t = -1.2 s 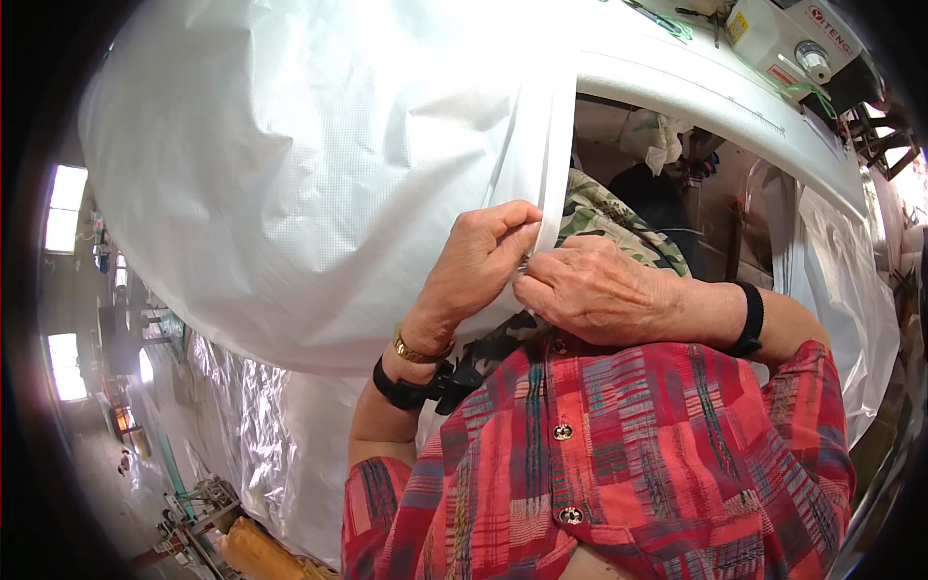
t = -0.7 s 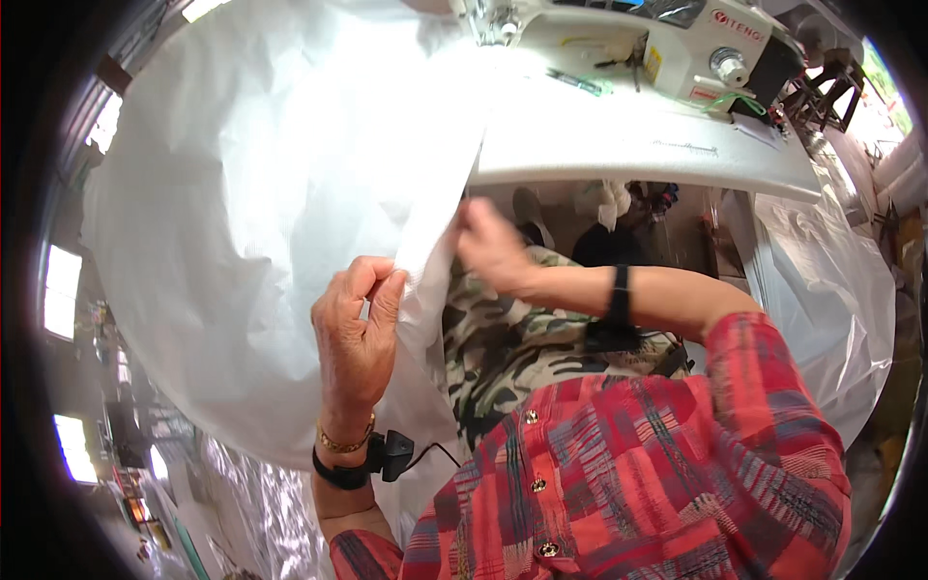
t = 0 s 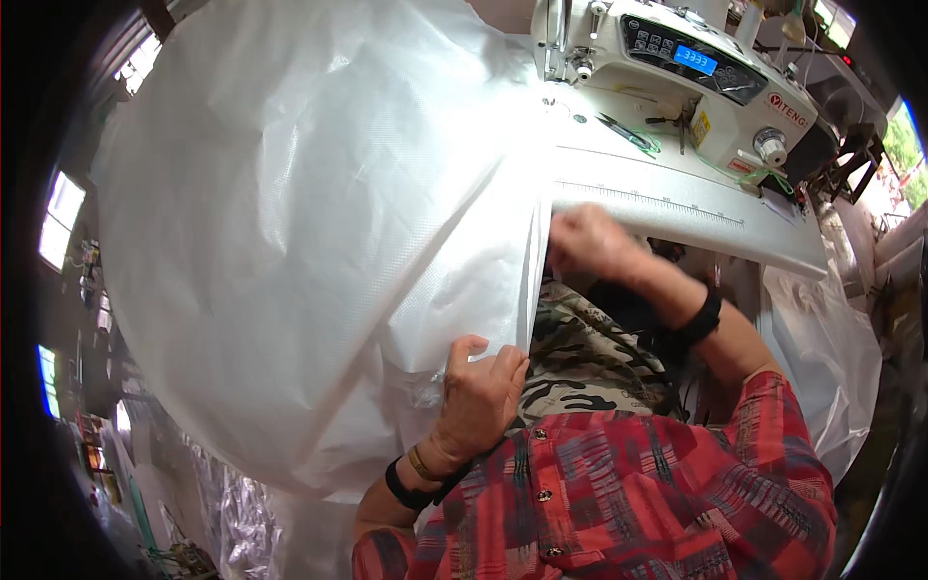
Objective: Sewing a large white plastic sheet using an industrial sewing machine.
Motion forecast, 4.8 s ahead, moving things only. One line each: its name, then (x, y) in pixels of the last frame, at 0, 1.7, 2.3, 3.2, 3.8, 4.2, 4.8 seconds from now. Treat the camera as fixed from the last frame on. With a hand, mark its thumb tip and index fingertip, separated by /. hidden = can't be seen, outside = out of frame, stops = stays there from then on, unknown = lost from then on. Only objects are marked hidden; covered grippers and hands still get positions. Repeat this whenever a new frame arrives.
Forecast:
large white plastic sheet: (326, 239) (333, 220) (345, 240) (344, 230) (342, 229) (339, 214) (333, 210)
left hand: (522, 362)/(521, 363) (562, 326)/(555, 327) (592, 290)/(584, 289) (573, 233)/(566, 232) (578, 238)/(570, 237) (556, 206)/(551, 207) (525, 200)/(535, 176)
right hand: (545, 231)/(548, 249) (558, 145)/(558, 148) (569, 139)/(576, 136) (566, 127)/(571, 128) (575, 156)/(574, 151) (565, 141)/(566, 142) (545, 236)/(543, 245)

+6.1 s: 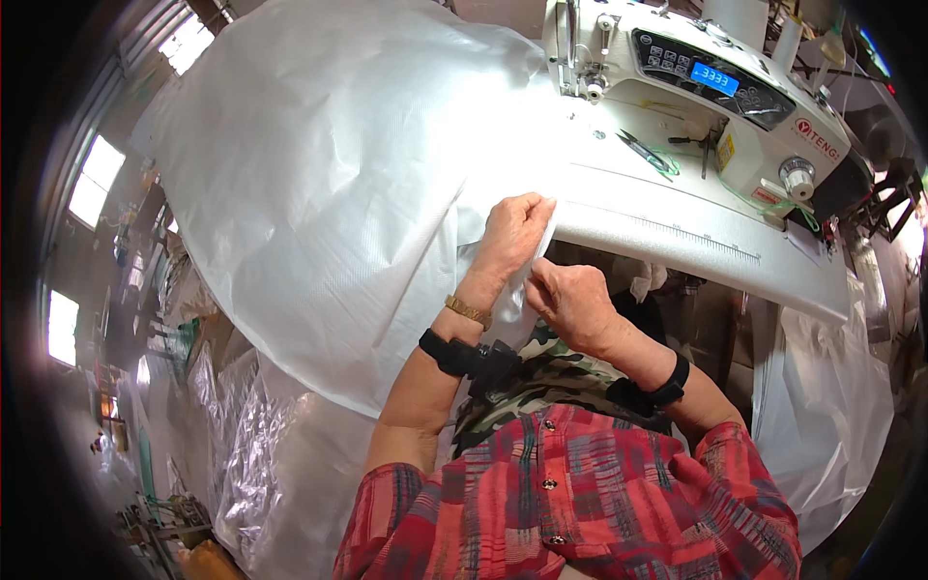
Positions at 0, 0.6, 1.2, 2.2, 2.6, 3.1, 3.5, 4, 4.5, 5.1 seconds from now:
large white plastic sheet: (355, 188) (362, 211) (364, 216) (364, 213) (363, 222) (363, 226) (359, 225) (372, 199) (364, 184) (378, 165)
left hand: (549, 207)/(546, 213) (552, 222)/(554, 230) (563, 237)/(542, 213) (537, 231)/(537, 195) (533, 233)/(533, 204) (542, 237)/(544, 217) (551, 238)/(552, 237) (556, 208)/(550, 212) (559, 155)/(556, 157) (554, 172)/(557, 164)
right hand: (526, 284)/(541, 286) (568, 206)/(554, 194) (561, 219)/(553, 215) (547, 194)/(549, 188) (551, 175)/(559, 164) (561, 150)/(565, 134) (566, 174)/(575, 149) (563, 170)/(568, 153) (576, 160)/(570, 151) (571, 162)/(569, 158)

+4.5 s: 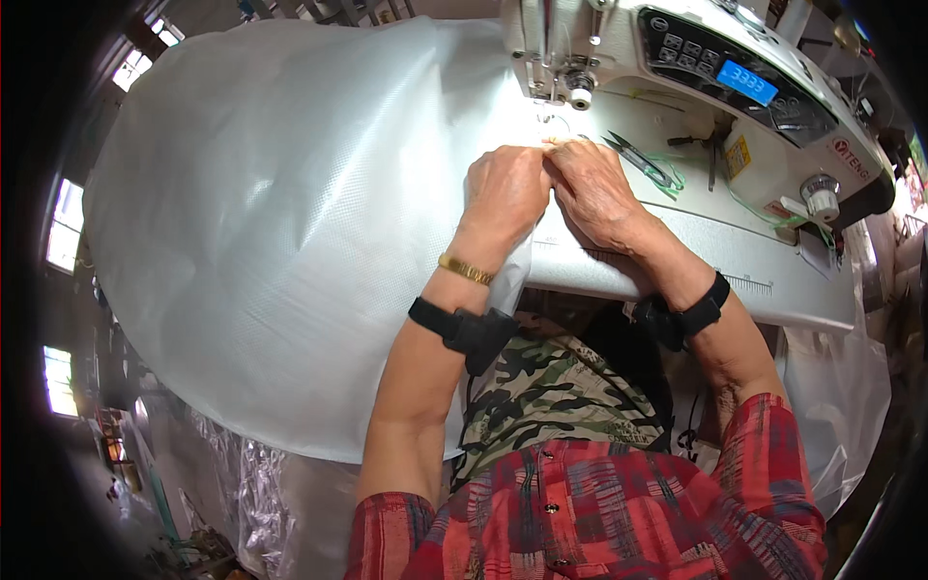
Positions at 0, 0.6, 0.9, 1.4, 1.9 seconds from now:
large white plastic sheet: (304, 239) (313, 217) (310, 216) (311, 211) (306, 224)
left hand: (535, 169)/(531, 169) (531, 191)/(533, 179) (533, 175)/(534, 164) (536, 176)/(536, 163) (534, 206)/(534, 191)
right hand: (557, 174)/(548, 161) (551, 176)/(548, 169) (553, 166)/(552, 157) (567, 108)/(567, 109) (566, 106)/(569, 111)

